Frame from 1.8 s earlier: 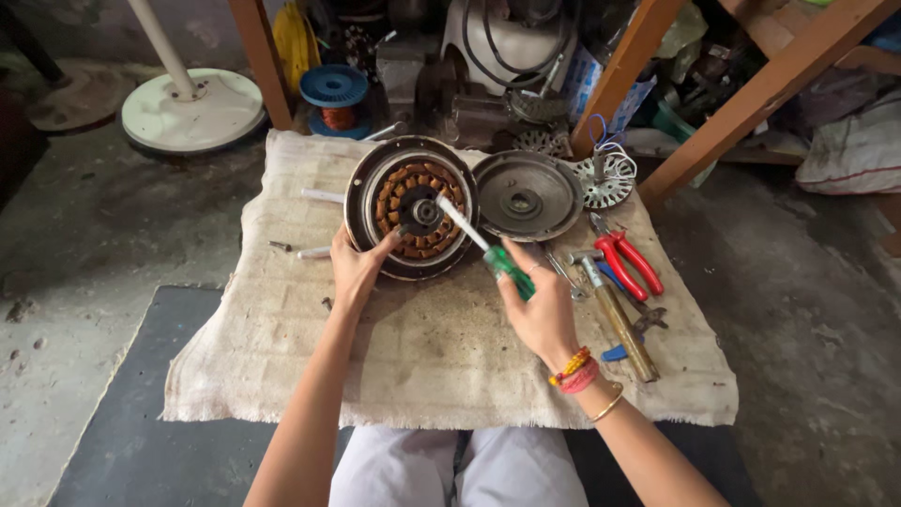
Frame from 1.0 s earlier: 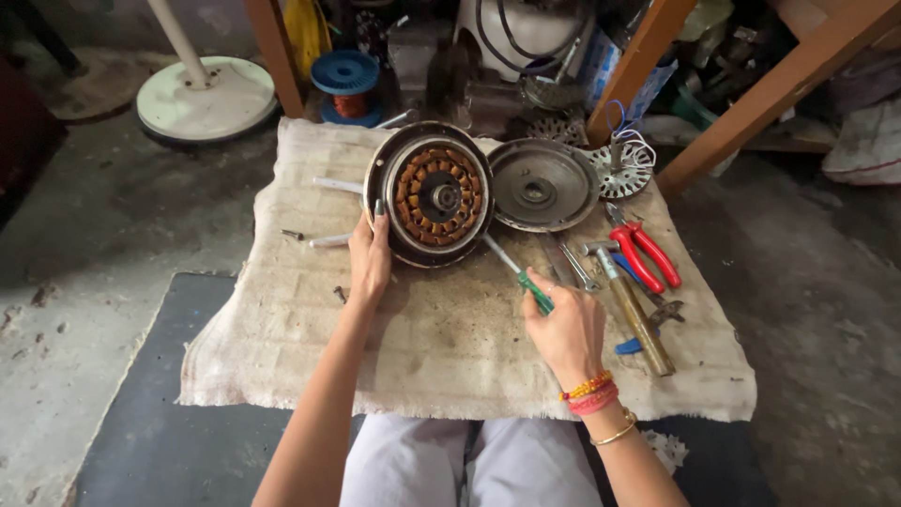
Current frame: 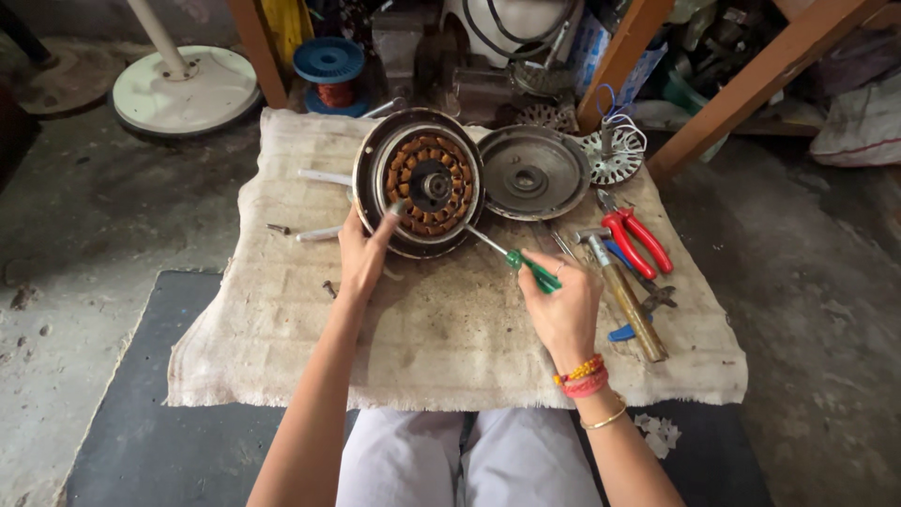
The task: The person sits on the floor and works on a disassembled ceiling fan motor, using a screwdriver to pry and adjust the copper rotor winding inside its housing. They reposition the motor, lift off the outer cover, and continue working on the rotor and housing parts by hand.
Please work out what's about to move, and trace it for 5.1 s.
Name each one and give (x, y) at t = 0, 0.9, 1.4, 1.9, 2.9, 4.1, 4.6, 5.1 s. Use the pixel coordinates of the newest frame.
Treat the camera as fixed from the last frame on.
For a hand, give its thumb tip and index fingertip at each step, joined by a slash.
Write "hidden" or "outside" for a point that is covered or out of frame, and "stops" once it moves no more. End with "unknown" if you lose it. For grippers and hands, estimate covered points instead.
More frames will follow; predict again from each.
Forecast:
green-handled screwdriver: (512, 258) (513, 264) (507, 271) (498, 283) (507, 278) (540, 280) (565, 295) (527, 281)
right hand: (525, 265)/(528, 246) (523, 271)/(523, 253) (519, 280)/(517, 264) (512, 290)/(509, 276) (515, 287)/(514, 274) (532, 277)/(535, 265) (538, 285)/(525, 263) (489, 257)/(474, 236)

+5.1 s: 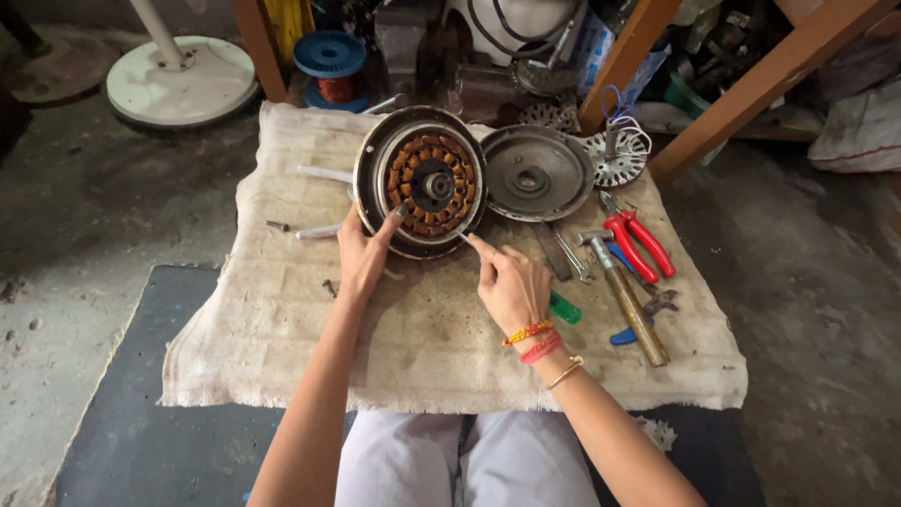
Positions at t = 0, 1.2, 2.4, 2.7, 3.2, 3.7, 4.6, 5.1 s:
left hand: (397, 213)/(385, 194) (395, 213)/(383, 196) (396, 212)/(385, 195) (395, 212)/(387, 196) (395, 211)/(385, 193) (395, 210)/(384, 194) (391, 250)/(392, 213) (404, 252)/(388, 210)

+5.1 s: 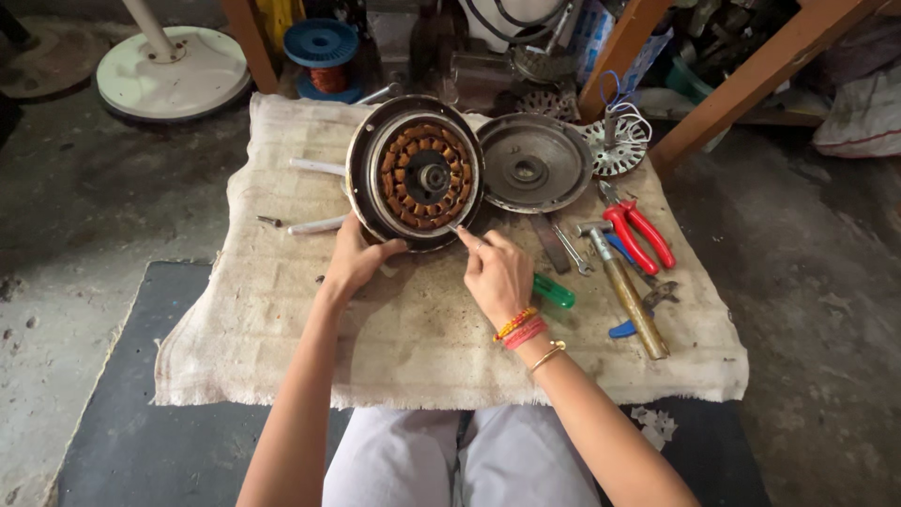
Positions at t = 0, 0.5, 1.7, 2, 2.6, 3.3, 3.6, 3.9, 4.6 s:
green-handled screwdriver: (520, 269) (524, 266) (542, 255) (533, 255) (531, 261) (539, 254) (526, 266) (535, 259) (534, 262)
right hand: (475, 249)/(458, 229) (481, 248)/(464, 226) (492, 238)/(479, 220) (485, 241)/(468, 221) (484, 247)/(468, 222) (492, 242)/(477, 215) (484, 245)/(468, 222) (484, 236)/(475, 229) (488, 245)/(474, 221)

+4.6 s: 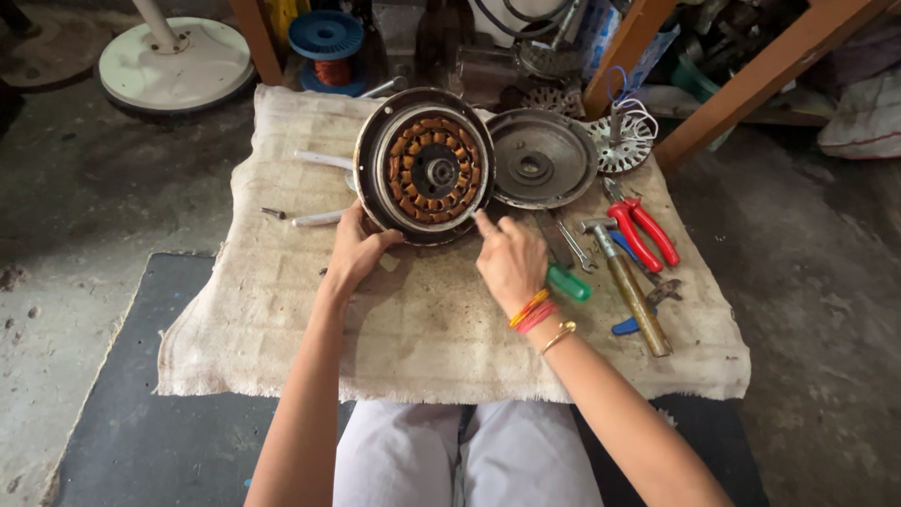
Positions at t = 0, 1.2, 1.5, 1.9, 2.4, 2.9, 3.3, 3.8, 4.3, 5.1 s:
green-handled screwdriver: (536, 259) (527, 262) (535, 258) (519, 271) (528, 267) (544, 251) (532, 258) (544, 249) (539, 251) (528, 270)
right hand: (490, 242)/(477, 217) (486, 245)/(466, 224) (485, 241)/(471, 217) (474, 249)/(459, 224) (483, 248)/(468, 222) (498, 235)/(482, 213) (491, 241)/(472, 215) (491, 239)/(477, 216) (493, 232)/(481, 208) (482, 252)/(469, 223)

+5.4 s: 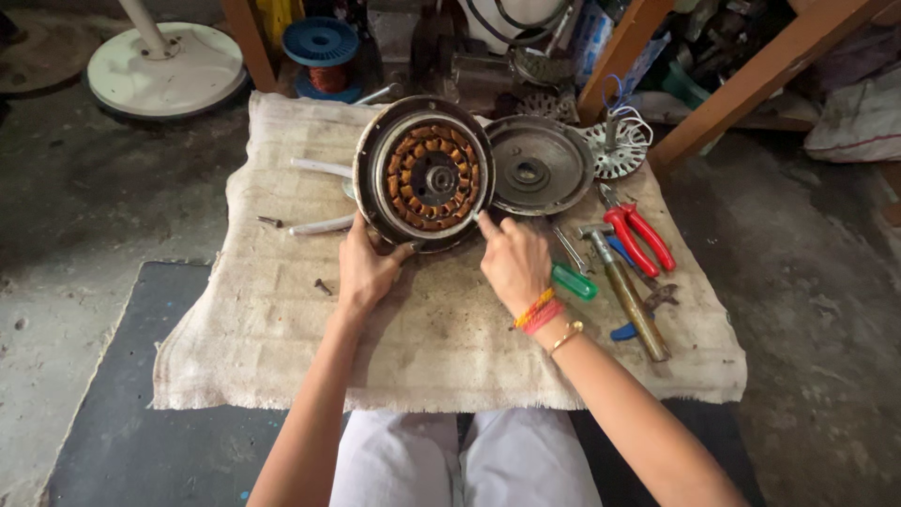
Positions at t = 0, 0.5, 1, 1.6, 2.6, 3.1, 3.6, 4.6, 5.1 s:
green-handled screwdriver: (539, 259) (530, 262) (534, 259) (533, 259) (541, 258) (535, 262) (525, 269) (524, 271) (533, 270)
right hand: (494, 241)/(480, 216) (491, 245)/(473, 218) (480, 234)/(477, 223) (488, 241)/(473, 218) (494, 242)/(478, 219) (489, 241)/(477, 214) (482, 250)/(466, 223) (480, 248)/(462, 225) (492, 240)/(481, 220)

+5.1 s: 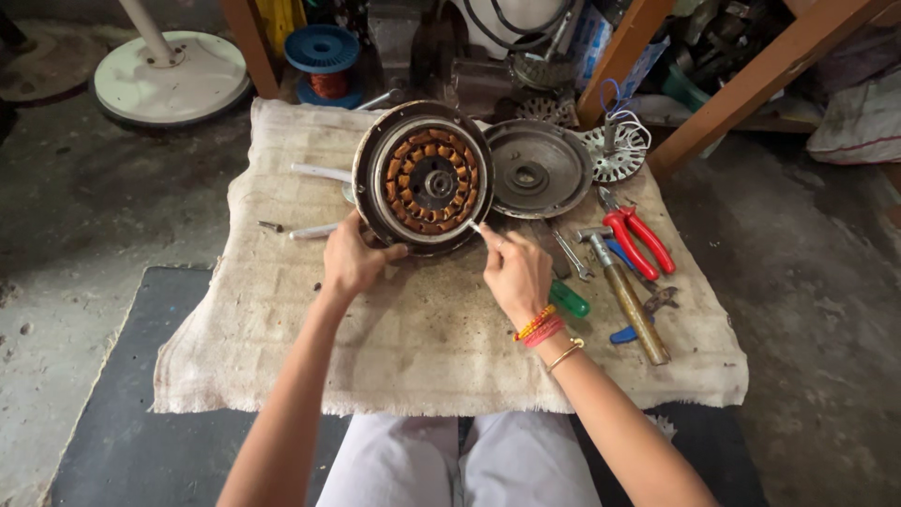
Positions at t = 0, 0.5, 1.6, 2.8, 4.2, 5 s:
left hand: (406, 251)/(381, 211) (409, 255)/(382, 187) (413, 248)/(378, 209) stops
right hand: (493, 244)/(482, 224) (476, 258)/(462, 232) (495, 244)/(480, 219) (492, 249)/(478, 224) (485, 247)/(470, 225) (485, 241)/(468, 222)

